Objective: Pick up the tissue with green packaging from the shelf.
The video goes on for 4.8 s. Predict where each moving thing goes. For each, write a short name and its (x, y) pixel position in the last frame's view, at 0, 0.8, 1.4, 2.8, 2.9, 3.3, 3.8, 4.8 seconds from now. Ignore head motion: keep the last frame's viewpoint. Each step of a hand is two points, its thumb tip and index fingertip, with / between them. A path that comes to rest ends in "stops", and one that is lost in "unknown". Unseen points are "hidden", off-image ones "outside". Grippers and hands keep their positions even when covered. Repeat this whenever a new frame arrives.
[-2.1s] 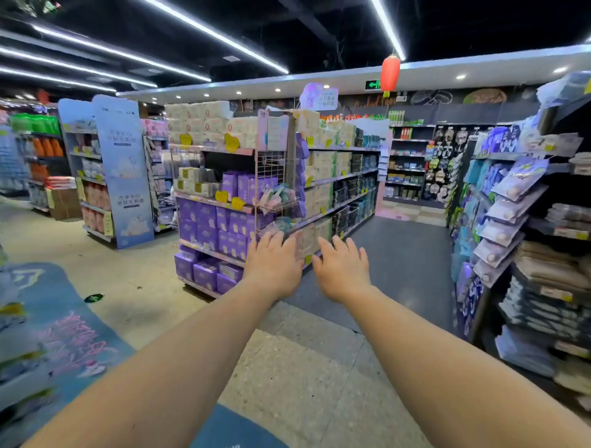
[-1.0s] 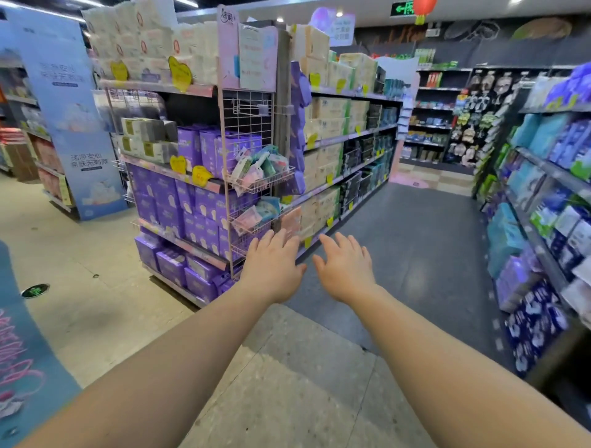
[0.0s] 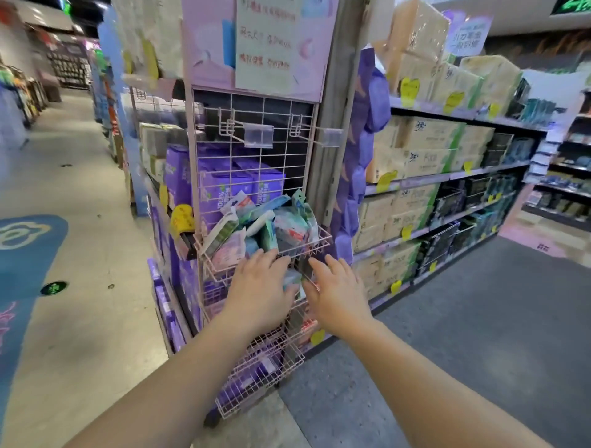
green and blue wipes packet: (290, 226) (290, 226) (287, 217) (276, 184) (268, 182) (183, 206) (179, 204) (207, 207)
white wipes packet with green leaves: (220, 234) (220, 234) (220, 234) hidden hidden (227, 229) (230, 224) (281, 206)
left hand: (297, 278)/(287, 251) (295, 233)/(284, 211) (289, 231)/(282, 229) (290, 195)/(277, 181) (281, 192)/(276, 179) (203, 213)/(189, 203) (195, 204)/(186, 197) (224, 206)/(215, 201)
right hand: (306, 277)/(312, 253) (311, 236)/(305, 218) (304, 235)/(293, 221) (298, 175)/(289, 173) (292, 173)/(285, 165) (241, 211)/(228, 200) (248, 203)/(239, 202) (309, 184)/(307, 174)

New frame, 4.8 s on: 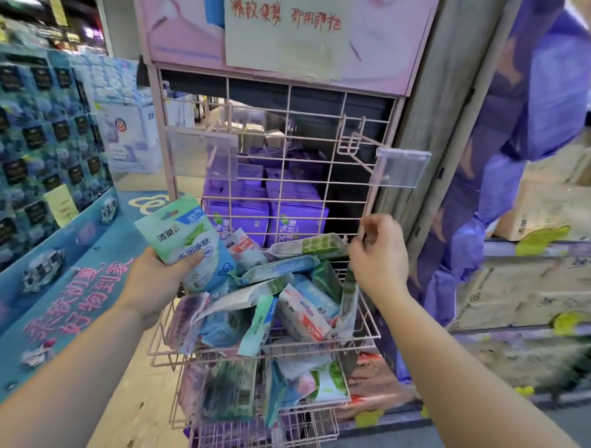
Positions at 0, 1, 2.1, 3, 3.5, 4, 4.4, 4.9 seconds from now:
green and blue wipes packet: (187, 244) (180, 235) (127, 240) (159, 239) (160, 237) (172, 230) (178, 233) (182, 234)
green and blue wipes packet: (277, 269) (246, 221) (154, 240) (187, 245) (190, 244) (204, 237) (208, 239) (213, 239)
white wipes packet with green leaves: (242, 297) (242, 297) (255, 242) (329, 231) (301, 247) (319, 288) stops
white wipes packet with green leaves: (348, 305) (348, 305) (348, 305) (348, 305) (348, 305) (348, 305) (358, 308) (365, 288)
left hand: (201, 251)/(197, 239) (186, 232)/(189, 225) (157, 238)/(161, 231) (188, 242)/(184, 232) (189, 243)/(183, 234) (204, 237)/(202, 230) (209, 241)/(205, 230) (214, 240)/(210, 232)
right hand: (355, 239)/(356, 221) (262, 228)/(259, 227) (254, 247)/(263, 244) (334, 239)/(335, 221) (308, 249)/(297, 215) (333, 286)/(371, 262) (349, 306)/(357, 295) (366, 283)/(371, 256)

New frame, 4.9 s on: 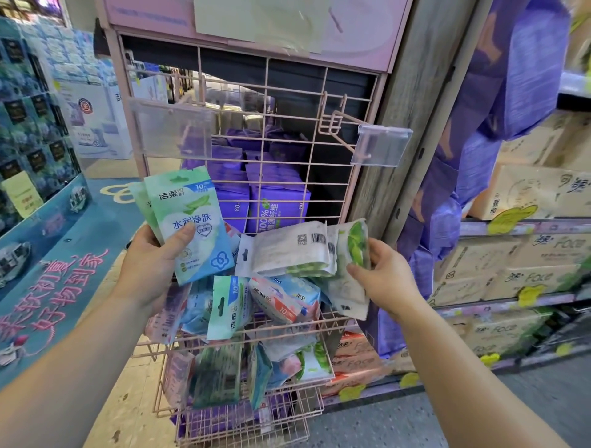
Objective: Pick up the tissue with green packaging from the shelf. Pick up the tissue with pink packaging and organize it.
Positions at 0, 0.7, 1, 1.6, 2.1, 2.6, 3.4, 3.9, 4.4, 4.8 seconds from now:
green and blue wipes packet: (157, 219) (149, 219) (129, 222) (42, 223) (87, 234) (76, 243) (51, 231) (107, 235) (126, 229) (144, 243)
green and blue wipes packet: (190, 224) (184, 226) (170, 224) (101, 223) (128, 231) (120, 245) (84, 235) (130, 240) (140, 244) (152, 258)
green and blue wipes packet: (228, 307) (228, 307) (228, 307) (218, 286) (158, 264) (130, 261) (89, 240) (137, 249) (144, 260) (153, 273)
white wipes packet with green leaves: (348, 269) (267, 244) (266, 248) stops
pink and blue wipes packet: (168, 314) (168, 314) (168, 314) (168, 314) (168, 314) (168, 314) (167, 311) (242, 259) (326, 218) (317, 236)
left hand: (191, 225)/(187, 217) (184, 227)/(180, 216) (170, 225)/(164, 219) (100, 221)/(97, 218) (128, 233)/(142, 239) (134, 264)/(144, 248) (109, 239)/(102, 227) (155, 251)/(142, 232) (164, 276)/(158, 249) (168, 295)/(169, 260)
right hand: (348, 265)/(354, 238) (282, 259)/(286, 231) (214, 331)/(221, 275) (236, 279)/(226, 274) (185, 220)/(185, 223) (165, 205)/(182, 193) (166, 302)/(175, 277) (264, 243)/(247, 221) (351, 211)/(352, 195) (351, 223)/(349, 209)

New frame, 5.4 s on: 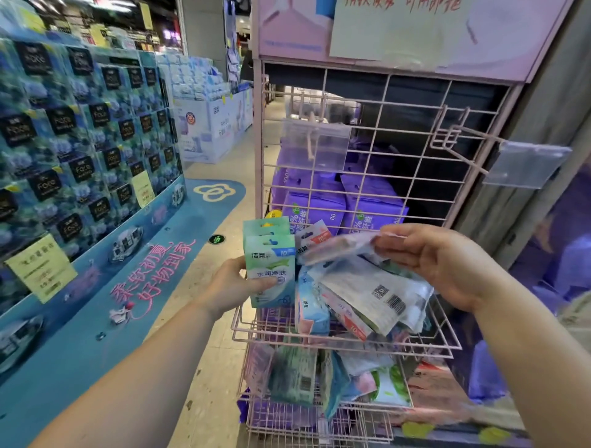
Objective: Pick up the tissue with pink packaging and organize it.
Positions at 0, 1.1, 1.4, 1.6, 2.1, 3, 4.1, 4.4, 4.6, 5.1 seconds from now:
white wipes packet with green leaves: (367, 291) (367, 291) (367, 291) (367, 291) (367, 291) (367, 291) (388, 266) (409, 271) (402, 274) (402, 277)
pink and blue wipes packet: (342, 247) (245, 238) (233, 267) (246, 258) (293, 266) (265, 283) (250, 274) (258, 275) stops
pink and blue wipes packet: (347, 316) (347, 316) (345, 301) (362, 285) (334, 249) (292, 257) (269, 245) (276, 247) stops
left hand: (281, 280)/(271, 265) (260, 259)/(254, 236) (247, 279)/(243, 265) (255, 268)/(250, 251) (294, 278)/(292, 254) (266, 292)/(264, 278) (267, 274)/(260, 257) (272, 286)/(267, 259) (272, 287)/(270, 259) (269, 290)/(264, 258)
right hand: (397, 244)/(379, 235) (320, 254)/(336, 243) (337, 292)/(361, 305) (357, 273)/(371, 277) (325, 235)/(327, 245) (320, 254)/(332, 236) (445, 230)/(441, 234) (409, 243)/(413, 254) (377, 287)/(384, 257) (379, 302)/(392, 264)

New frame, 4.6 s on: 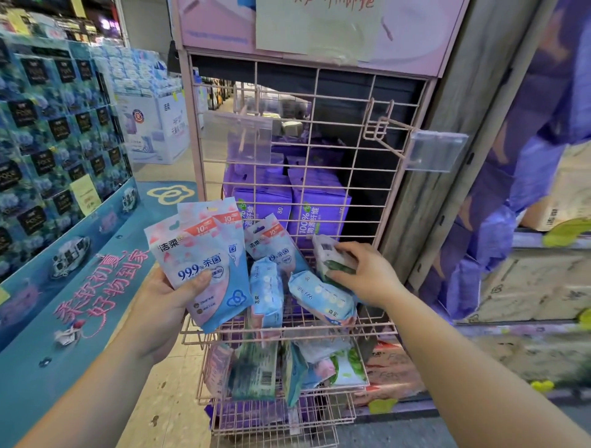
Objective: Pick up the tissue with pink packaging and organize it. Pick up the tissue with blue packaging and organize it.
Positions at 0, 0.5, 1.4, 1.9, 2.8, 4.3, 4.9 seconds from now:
white wipes packet with green leaves: (334, 259) (336, 262) (363, 273) (356, 283) stops
pink and blue wipes packet: (196, 272) (193, 273) (193, 271) (192, 262) (328, 225) (307, 248) (307, 248)
pink and blue wipes packet: (218, 242) (216, 244) (213, 242) (209, 230) (346, 203) hidden (328, 227)
green and blue wipes packet: hidden hidden hidden (361, 310) (410, 265) (302, 294) (213, 274)
left hand: (210, 284)/(214, 257) (208, 287)/(209, 256) (207, 284)/(208, 256) (208, 269)/(208, 244) (331, 238)/(320, 215) (288, 303)/(284, 288) (216, 301)/(212, 276)
right hand: (327, 275)/(333, 246) (329, 288)/(341, 252) (352, 250)/(363, 238) (351, 291)/(363, 293) (433, 254)/(433, 264) (300, 243)/(305, 255) (238, 267)/(240, 258)

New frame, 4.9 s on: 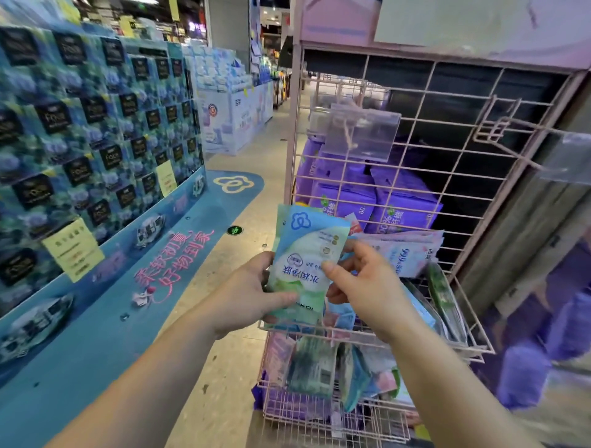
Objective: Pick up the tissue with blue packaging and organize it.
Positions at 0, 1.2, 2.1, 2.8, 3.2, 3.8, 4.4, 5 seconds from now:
pink and blue wipes packet: (397, 258) (397, 258) (397, 258) (397, 258) (397, 258) (397, 258) (410, 255) (409, 249)
pink and blue wipes packet: (413, 239) (413, 239) (413, 239) (413, 239) (413, 239) (413, 239) (413, 239) (427, 234)
green and blue wipes packet: (307, 268) (301, 279) (301, 268) (304, 279) stops
thick light blue wipes pack: (340, 314) (338, 291) (348, 289) (351, 296) (372, 311) (403, 309) (383, 309) (384, 308)
thick light blue wipes pack: (416, 309) (416, 309) (416, 309) (410, 307) (408, 305) (430, 299) (415, 284) (415, 284)
left hand: (298, 294)/(294, 268) (289, 290)/(281, 286) (302, 294)/(289, 247) (333, 309)/(335, 268) (371, 308)/(378, 288) (418, 328)/(396, 274) (374, 252)/(382, 234) (394, 258)/(388, 232)
right hand: (323, 263)/(327, 255) (313, 302)/(352, 264) (350, 302)/(359, 263) (358, 297)/(369, 272) (393, 321)/(420, 308) (434, 317)/(438, 304) (392, 325)/(396, 279) (389, 324)/(397, 281)

